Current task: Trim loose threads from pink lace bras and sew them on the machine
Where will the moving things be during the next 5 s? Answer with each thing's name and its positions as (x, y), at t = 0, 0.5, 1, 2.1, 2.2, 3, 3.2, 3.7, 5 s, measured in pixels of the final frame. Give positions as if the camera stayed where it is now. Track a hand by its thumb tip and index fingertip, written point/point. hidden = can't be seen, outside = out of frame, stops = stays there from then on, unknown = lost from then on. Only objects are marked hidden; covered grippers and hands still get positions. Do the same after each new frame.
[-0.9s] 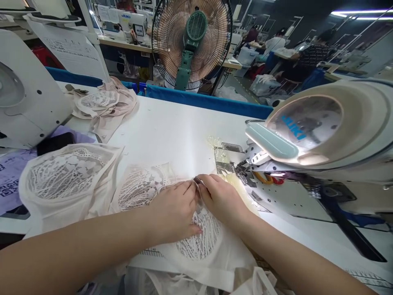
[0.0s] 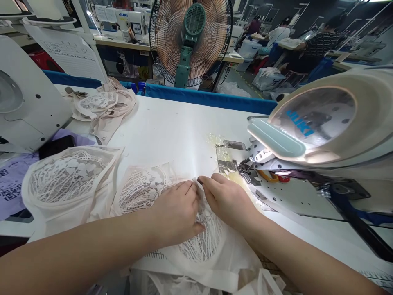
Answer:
pale pink lace bra: (175, 215) (175, 215) (174, 216) (173, 213) (173, 213) (172, 212) (165, 201) (166, 203) (161, 201)
small grey metal blade: (200, 181) (199, 183) (212, 190) (219, 201) (214, 197) (231, 216) (229, 232) (212, 192) (202, 188)
left hand: (205, 227)/(199, 195) (205, 227)/(198, 195) (205, 233)/(206, 197) (205, 235)/(203, 199) (203, 238)/(204, 200) (203, 236)/(208, 203) (194, 216)/(197, 190) (202, 224)/(205, 195) (203, 227)/(207, 196)
right hand: (210, 188)/(203, 188) (207, 190)/(204, 194) (220, 196)/(210, 189) (232, 209)/(218, 203) (227, 207)/(214, 199) (242, 224)/(233, 227) (240, 236)/(231, 240) (224, 198)/(220, 203) (217, 197)/(208, 197)

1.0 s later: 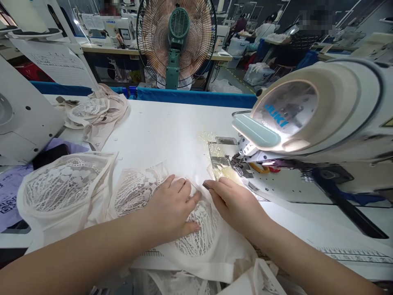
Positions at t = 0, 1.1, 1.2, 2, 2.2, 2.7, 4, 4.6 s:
pale pink lace bra: (171, 215) (169, 212) (169, 212) (168, 211) (161, 200) (161, 202) (157, 201) (157, 201)
small grey metal blade: (206, 186) (214, 196) (209, 193) (225, 209) (223, 225) (206, 188) (196, 185) (218, 188)
left hand: (201, 228)/(200, 193) (201, 230)/(198, 196) (200, 233)/(199, 196) (200, 231)/(203, 199) (190, 213)/(191, 188) (198, 220)/(200, 191) (199, 223)/(201, 193) (193, 218)/(199, 195)
right hand: (214, 191)/(204, 185) (225, 203)/(213, 198) (221, 201)/(209, 195) (236, 216)/(228, 219) (233, 227)/(225, 232) (217, 193)/(215, 198) (211, 192)/(203, 193) (221, 191)/(229, 203)

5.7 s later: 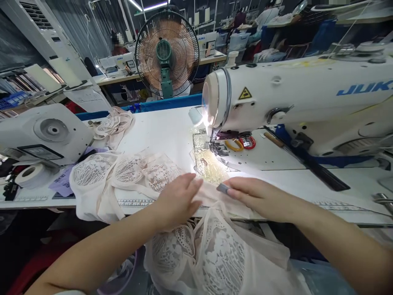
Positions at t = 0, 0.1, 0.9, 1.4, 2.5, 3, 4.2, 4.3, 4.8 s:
small grey metal blade: (215, 186) (220, 189) (228, 187) (187, 171) (191, 173) (188, 171) (197, 176) (198, 175) (202, 177)
left hand: (194, 198)/(200, 183) (199, 218)/(205, 195) (199, 198)/(199, 199) (192, 197)/(193, 178) (194, 196)/(194, 177) (195, 197)/(195, 178) (205, 200)/(204, 181) stops

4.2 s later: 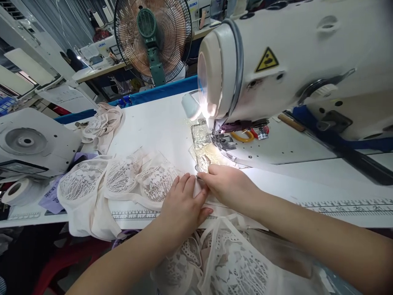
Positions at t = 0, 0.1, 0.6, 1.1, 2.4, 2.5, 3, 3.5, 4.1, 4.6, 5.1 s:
pale pink lace bra: (150, 184) (149, 182) (149, 182) (151, 182) (157, 181) (156, 181) (158, 182) (159, 181) (160, 181) (157, 182) (153, 182)
small grey metal blade: (199, 177) (201, 177) (206, 177) (211, 178) hidden hidden hidden hidden hidden hidden (253, 191)
left hand: (210, 208)/(207, 183) (210, 208)/(207, 184) (210, 207)/(209, 185) (219, 211)/(217, 188) (219, 208)/(231, 192) (218, 207)/(232, 192) (254, 225)/(244, 198) (247, 228)/(245, 194) (248, 226)/(244, 194) (245, 226)/(245, 194) (249, 232)/(244, 196)
right hand: (209, 182)/(204, 183) (211, 183)/(208, 184) (238, 188)/(234, 193) (217, 189)/(218, 190) (250, 194)/(248, 200) (259, 196)/(255, 201) (249, 194)/(242, 196) (276, 198)/(265, 202) (271, 197)/(259, 200) (271, 191)/(256, 186) (256, 191)/(245, 191)

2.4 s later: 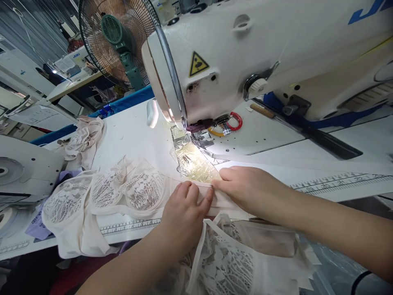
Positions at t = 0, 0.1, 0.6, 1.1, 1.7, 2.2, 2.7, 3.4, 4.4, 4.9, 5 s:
pale pink lace bra: (138, 192) (136, 192) (138, 193) (139, 191) (140, 191) (137, 193) (135, 193) (134, 194) (185, 185) (167, 183) (167, 185)
small grey metal blade: hidden hidden hidden hidden hidden hidden (220, 185) (217, 178) (223, 177) (253, 167) (259, 165)
left hand: (201, 208)/(211, 190) (200, 208)/(212, 190) (233, 220)/(223, 194) (229, 223)/(224, 190) (230, 221)/(224, 190) (227, 221)/(224, 190) (232, 226)/(224, 192) (223, 224)/(223, 195) (199, 202)/(208, 194) (193, 198)/(189, 174) (192, 195)/(188, 172)
right hand: (228, 190)/(226, 196) (236, 190)/(233, 196) (228, 190)/(222, 192) (252, 190)/(242, 195) (247, 189)/(237, 193) (246, 183)/(233, 180) (232, 186)/(224, 187) (228, 187)/(231, 191) (231, 192)/(239, 189) unknown

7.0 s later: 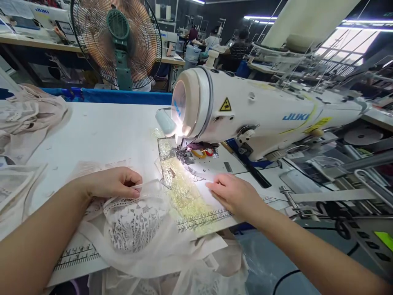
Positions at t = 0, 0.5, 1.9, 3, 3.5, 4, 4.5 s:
pale pink lace bra: (132, 220) (130, 219) (157, 200) (159, 195) (159, 194) stops
left hand: (140, 196)/(128, 196) (140, 195)/(129, 195) (180, 185)/(177, 171) (188, 190)/(182, 168) (189, 186)/(181, 166) (189, 182)/(181, 163) (168, 218)/(172, 183)
right hand: (218, 191)/(215, 195) (203, 175)/(203, 183) (200, 215)/(193, 218) (188, 209)/(189, 197) (186, 204)/(186, 190) (185, 199)/(186, 185) (195, 216)/(188, 197)

